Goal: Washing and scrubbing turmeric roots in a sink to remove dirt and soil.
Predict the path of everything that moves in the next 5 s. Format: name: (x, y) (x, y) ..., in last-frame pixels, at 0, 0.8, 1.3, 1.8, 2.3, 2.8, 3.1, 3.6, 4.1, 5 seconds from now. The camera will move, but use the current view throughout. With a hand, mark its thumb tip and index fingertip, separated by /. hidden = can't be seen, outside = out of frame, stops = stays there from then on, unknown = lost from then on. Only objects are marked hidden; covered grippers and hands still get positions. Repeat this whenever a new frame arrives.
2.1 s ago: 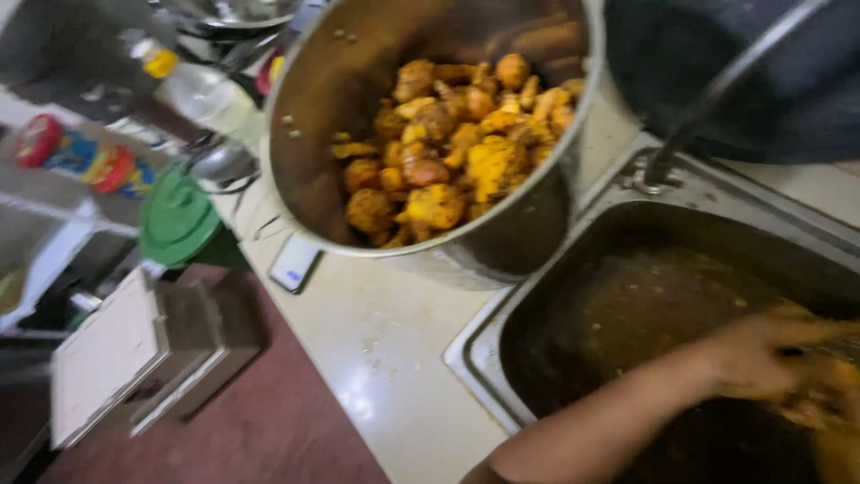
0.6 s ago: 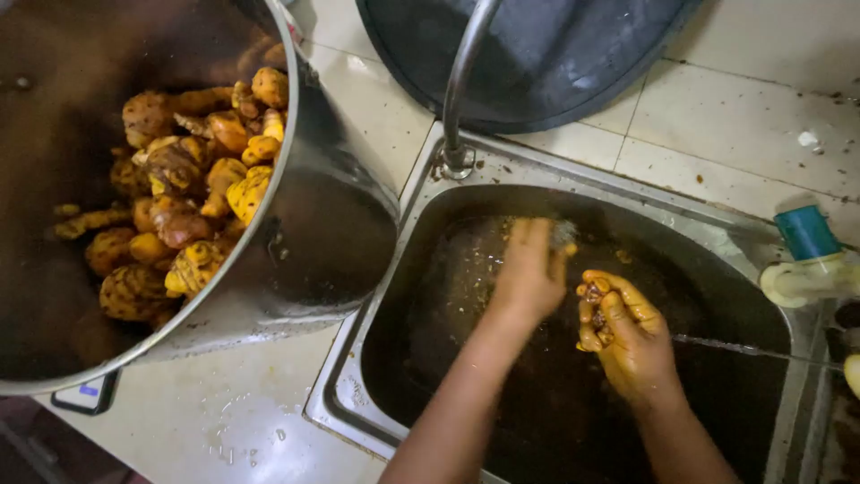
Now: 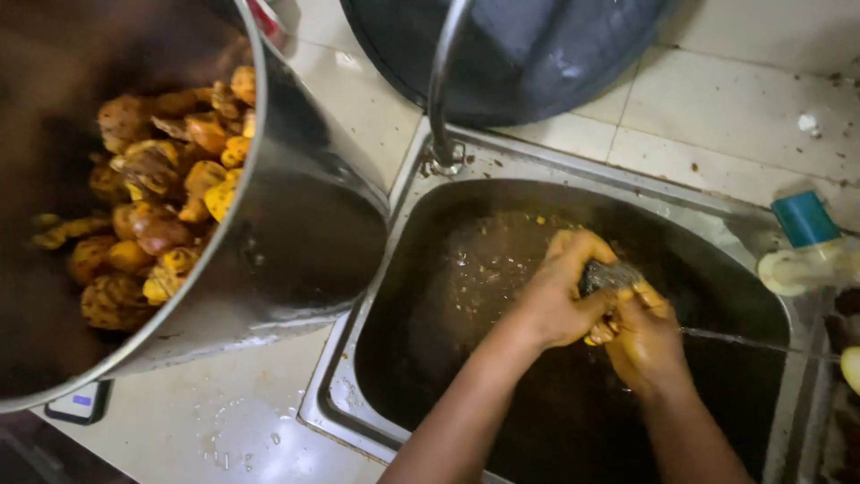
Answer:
knobby turmeric root cluster: (605, 324) (616, 318) (672, 289) (658, 286) (624, 298) (595, 306) (593, 311) (605, 302) (601, 294) (609, 286)
teal scrub brush: hidden hidden hidden hidden hidden (581, 294) (597, 277) (592, 299) (576, 294) (567, 282)
left hand: (608, 283)/(597, 247) (586, 291)/(587, 269) (630, 439)/(643, 372) (585, 425)/(600, 389) (522, 342)/(524, 332) (578, 338)/(564, 283) (600, 320)/(583, 281) (586, 335)/(577, 298) (559, 347)/(562, 303) (561, 335)/(555, 291)
right hand: (618, 278)/(608, 269) (620, 286)/(624, 277) (712, 257)/(678, 253) (691, 248)/(666, 246) (664, 259)/(619, 260) (613, 270)/(592, 275) (593, 283)/(582, 280) (619, 272)/(603, 273) (624, 269)/(600, 269) (627, 265)/(610, 245)

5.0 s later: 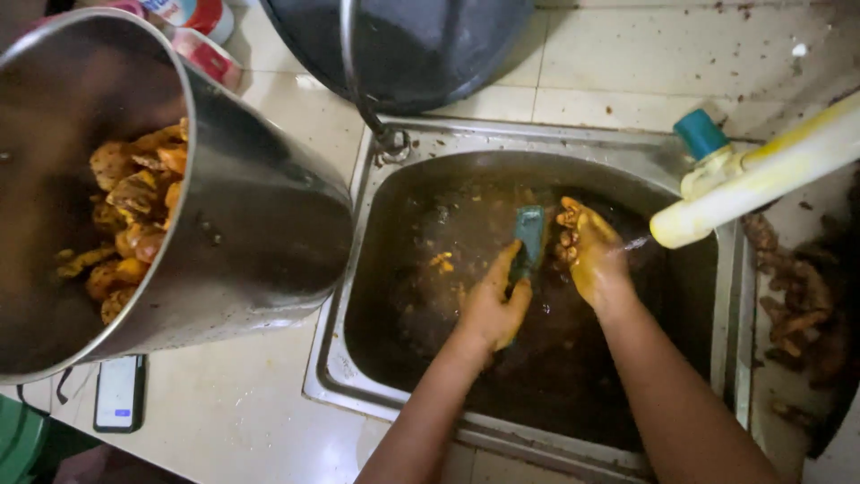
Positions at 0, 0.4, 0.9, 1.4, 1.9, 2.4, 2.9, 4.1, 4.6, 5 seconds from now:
knobby turmeric root cluster: (568, 237) (571, 237) (554, 234) (555, 246) (564, 246) (571, 237) (567, 244) (538, 271) (547, 261) (554, 267)
teal scrub brush: (528, 239) (548, 242) (532, 213) (497, 239) (541, 247) (537, 275) hidden hidden hidden hidden
left hand: (529, 287)/(521, 250) (548, 283)/(538, 246) (538, 268)/(527, 228) (508, 285)/(499, 247) (539, 295)/(533, 256) (525, 320)/(523, 291) (493, 249)/(477, 220) (534, 221)/(520, 221) (491, 234)/(470, 222) (547, 230)/(542, 230)
right hand: (580, 214)/(562, 199) (561, 223)/(564, 210) (551, 229)/(555, 214) (551, 229)/(553, 211) (554, 231)/(550, 215) (577, 215)/(569, 197) (574, 219)/(563, 209) (539, 252)/(538, 246) (556, 234)/(539, 231) (558, 228)/(551, 225)

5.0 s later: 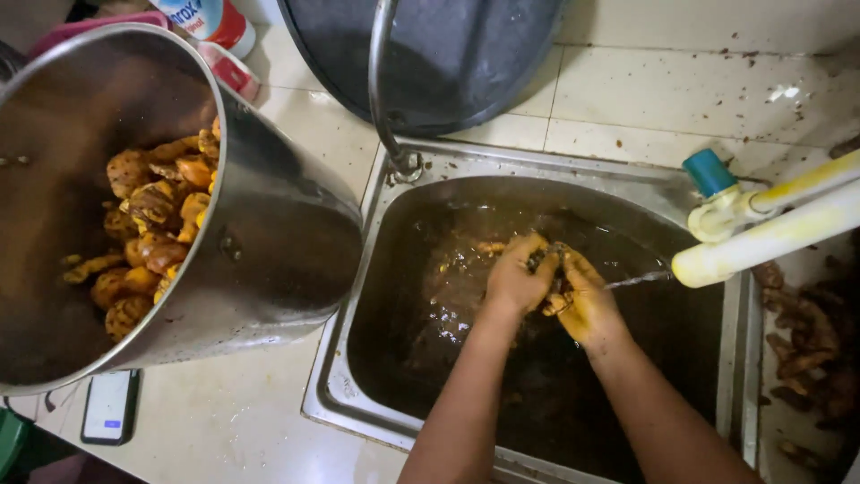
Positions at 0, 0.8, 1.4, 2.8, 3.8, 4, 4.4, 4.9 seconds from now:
steel wool scrubber: (540, 257) (547, 254) (559, 269) (546, 256) (556, 259) (534, 246) (561, 253) (554, 253)
left hand: (552, 253)/(547, 253) (545, 252)/(553, 252) (564, 262)/(571, 258) (551, 259)/(553, 245) (561, 261)/(564, 252) (537, 237)/(537, 232) (560, 249)/(549, 245) (558, 245)/(547, 244)

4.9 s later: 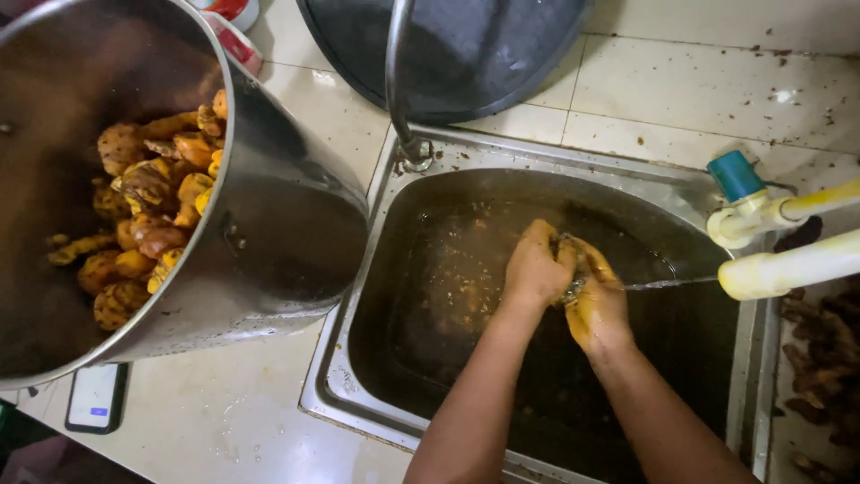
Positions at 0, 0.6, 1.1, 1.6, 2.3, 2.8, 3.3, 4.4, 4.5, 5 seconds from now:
steel wool scrubber: (562, 249) (545, 239) (560, 249) (547, 247) (531, 243) (552, 245) hidden (545, 245) (572, 258) (513, 241)
left hand: (567, 241)/(555, 239) (555, 242)/(556, 233) (558, 255)/(559, 244) (526, 242)/(522, 223) (534, 250)/(537, 238) (560, 245)/(562, 231) (497, 255)/(500, 228) (548, 250)/(557, 247) (568, 252)/(578, 247) (515, 249)/(520, 240)
right hand: (579, 249)/(577, 238) (583, 248)/(574, 239) (583, 245)/(572, 236) (584, 248)/(567, 238) (585, 248)/(572, 237) (582, 243)/(569, 248) (595, 238)/(576, 236) stops

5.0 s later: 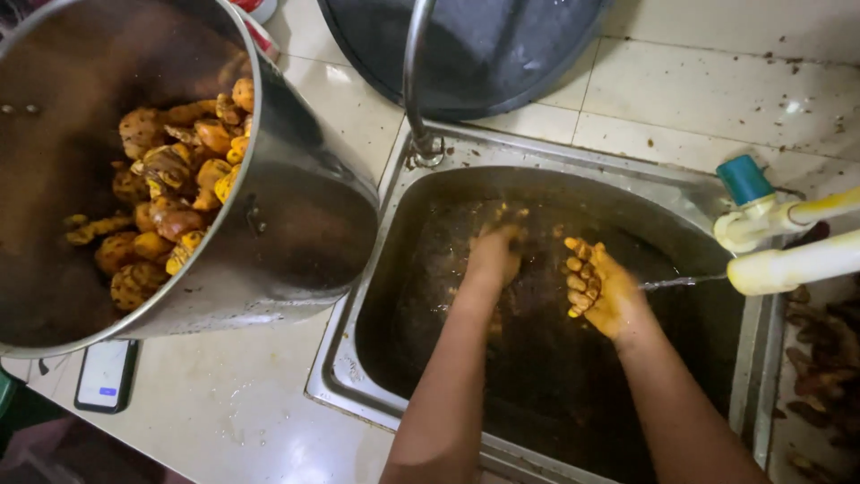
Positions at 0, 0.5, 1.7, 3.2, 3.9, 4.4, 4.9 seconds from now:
knobby turmeric root cluster: (580, 278) (572, 280) (577, 278) (578, 277) (565, 278) (571, 292) (557, 296)
steel wool scrubber: (516, 242) (533, 245) (540, 237) hidden hidden (560, 245) (553, 229)
left hand: (518, 250)/(523, 241) (540, 243)/(548, 234) (542, 245)/(548, 229) (571, 260)/(576, 242) (518, 225)/(497, 202) (585, 262)/(562, 236) (567, 237)/(541, 220)
right hand: (592, 243)/(571, 246) (585, 244)/(570, 252) (586, 247)/(574, 247) (579, 252)/(567, 246) (581, 248)/(557, 248) (582, 249)/(568, 255) (566, 260)/(554, 248)

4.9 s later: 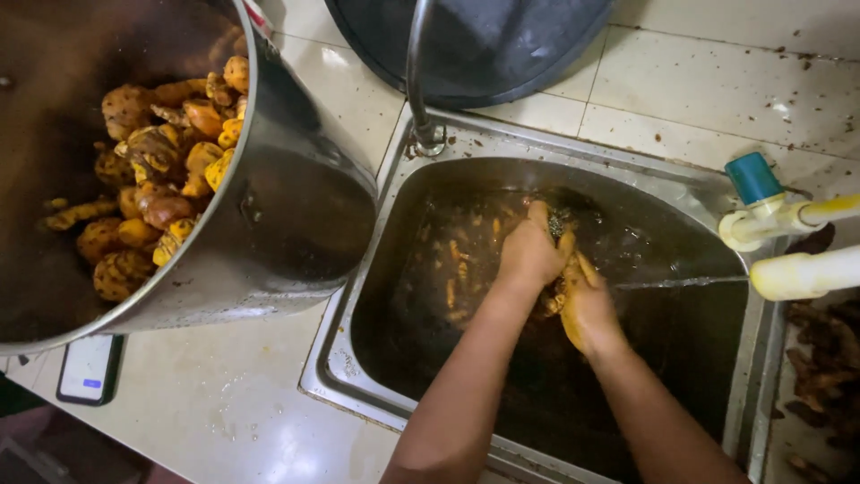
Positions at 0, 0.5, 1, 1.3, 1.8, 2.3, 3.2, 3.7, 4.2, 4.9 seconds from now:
knobby turmeric root cluster: (558, 293) (567, 292) (563, 273) (559, 277) (568, 255) (582, 268) (580, 256) (584, 273) (561, 277) (573, 289)
steel wool scrubber: (556, 225) (570, 235) (524, 213) (533, 218) (534, 216) (557, 238) (506, 225) (559, 232) (517, 213) (571, 233)
left hand: (571, 234)/(545, 216) (592, 240)/(567, 221) (548, 207)/(526, 204) (541, 215)/(521, 209) (549, 223)/(539, 207) (566, 243)/(551, 225) (509, 238)/(491, 213) (568, 226)/(560, 212) (534, 207)/(517, 209) (585, 248)/(561, 221)
right hand: (568, 257)/(557, 244) (577, 255)/(570, 250) (568, 250)/(559, 240) (563, 255)/(557, 243) (569, 251)/(565, 239) (568, 259)/(565, 244) (567, 253)/(570, 239) (588, 245)/(586, 228) (555, 256)/(553, 242) (573, 254)/(571, 245)

